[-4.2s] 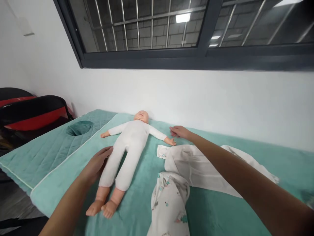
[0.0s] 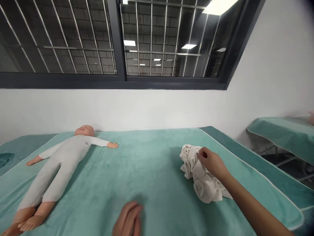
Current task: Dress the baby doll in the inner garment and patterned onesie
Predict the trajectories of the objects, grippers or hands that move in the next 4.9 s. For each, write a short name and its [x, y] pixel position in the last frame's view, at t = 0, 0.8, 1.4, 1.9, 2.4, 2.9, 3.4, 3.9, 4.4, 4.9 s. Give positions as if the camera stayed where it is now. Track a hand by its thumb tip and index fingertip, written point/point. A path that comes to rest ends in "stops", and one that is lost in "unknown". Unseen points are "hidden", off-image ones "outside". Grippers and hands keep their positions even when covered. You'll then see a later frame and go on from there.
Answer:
cream patterned baby shirt: [207, 183] [179, 191] [155, 194] [132, 200] [129, 206] [144, 165] [149, 179] [145, 194] [139, 169] [140, 168]
left hand: [140, 191]/[141, 186] [173, 178]/[176, 181] [145, 185]/[142, 187] [112, 164]/[115, 158] [98, 169]/[94, 166] [114, 181]/[112, 165] [87, 178]/[99, 165] [81, 173]/[87, 168] [111, 149]/[109, 152] [122, 148]/[124, 147]
right hand: [197, 153]/[202, 158] [193, 185]/[186, 173] [151, 146]/[145, 147] [134, 158]/[122, 156] [124, 185]/[121, 180] [148, 151]/[140, 149] [176, 153]/[165, 148] [181, 153]/[177, 154] [159, 146]/[160, 146] [149, 145]/[148, 141]

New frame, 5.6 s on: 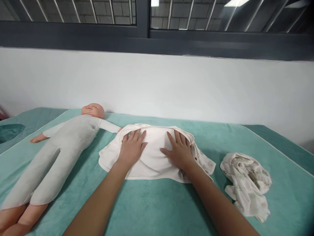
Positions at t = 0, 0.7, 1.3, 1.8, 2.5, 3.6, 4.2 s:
cream patterned baby shirt: [155, 153] [154, 153] [154, 151] [154, 151] [156, 154] [157, 162] [153, 156]
left hand: [146, 143]/[146, 132] [147, 143]/[143, 132] [145, 141]/[143, 133] [144, 140]/[143, 132] [137, 175]/[143, 167] [97, 158]/[96, 154] [98, 140]/[97, 139]
right hand: [162, 148]/[169, 133] [157, 147]/[164, 133] [164, 141]/[167, 132] [165, 140]/[167, 133] [173, 173]/[172, 157] [197, 181]/[185, 175] [163, 142]/[162, 138]

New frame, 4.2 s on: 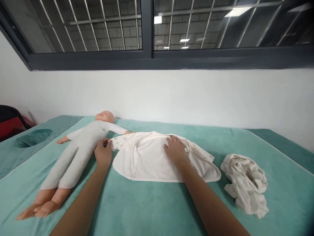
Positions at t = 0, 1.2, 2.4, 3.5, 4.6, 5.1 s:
baby doll: [87, 138] [87, 138] [80, 134] [166, 159] [165, 156] [167, 157]
cream patterned baby shirt: [158, 157] [155, 158] [179, 162] [179, 162] [142, 161] [137, 162]
left hand: [111, 142]/[110, 141] [107, 145]/[108, 141] [65, 134]/[76, 138] [143, 153]/[142, 150] [122, 138]/[119, 141] [140, 150]/[139, 151]
right hand: [167, 145]/[166, 141] [149, 153]/[148, 145] [95, 117]/[93, 118] unknown

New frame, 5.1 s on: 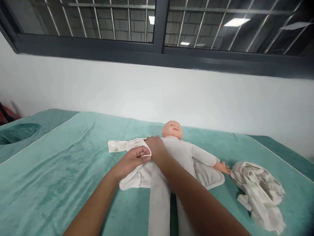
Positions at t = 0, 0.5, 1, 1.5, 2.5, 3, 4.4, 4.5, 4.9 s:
baby doll: [174, 161] [175, 162] [174, 166] [160, 157] [160, 157] [160, 157] [154, 155] [154, 155] [151, 153]
cream patterned baby shirt: [143, 167] [142, 164] [143, 164] [150, 148] [151, 161] [151, 159] [171, 163] [171, 163] [175, 162]
left hand: [149, 155]/[147, 156] [153, 158]/[152, 156] [136, 141]/[134, 145] [149, 128]/[146, 132] [126, 147]/[128, 143] [134, 138]/[138, 129] [183, 141]/[184, 139] [182, 141]/[183, 139] [174, 137]/[178, 137]
right hand: [143, 151]/[145, 149] [147, 149]/[146, 145] [188, 144]/[193, 160] [173, 145]/[176, 149] [173, 142]/[177, 149] [172, 142]/[176, 149] [191, 143]/[189, 144] [195, 142]/[191, 141] [202, 134]/[201, 137]

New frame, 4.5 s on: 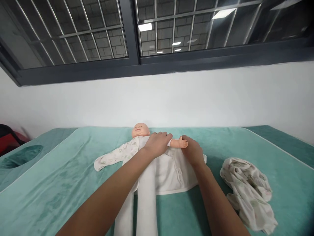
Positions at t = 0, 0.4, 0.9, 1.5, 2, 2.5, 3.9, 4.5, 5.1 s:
cream patterned baby shirt: [162, 167] [162, 166] [162, 166] [147, 166] [147, 166] [148, 162] [145, 159] [149, 158] [148, 158]
left hand: [167, 145]/[168, 142] [158, 142]/[163, 141] unknown
right hand: [182, 144]/[179, 143] [184, 135]/[185, 139] [166, 139]/[165, 134] [151, 153]/[147, 151] [162, 152]/[156, 152] [173, 154]/[169, 155] [170, 185]/[169, 186] [178, 188]/[161, 169] [172, 187]/[158, 174]

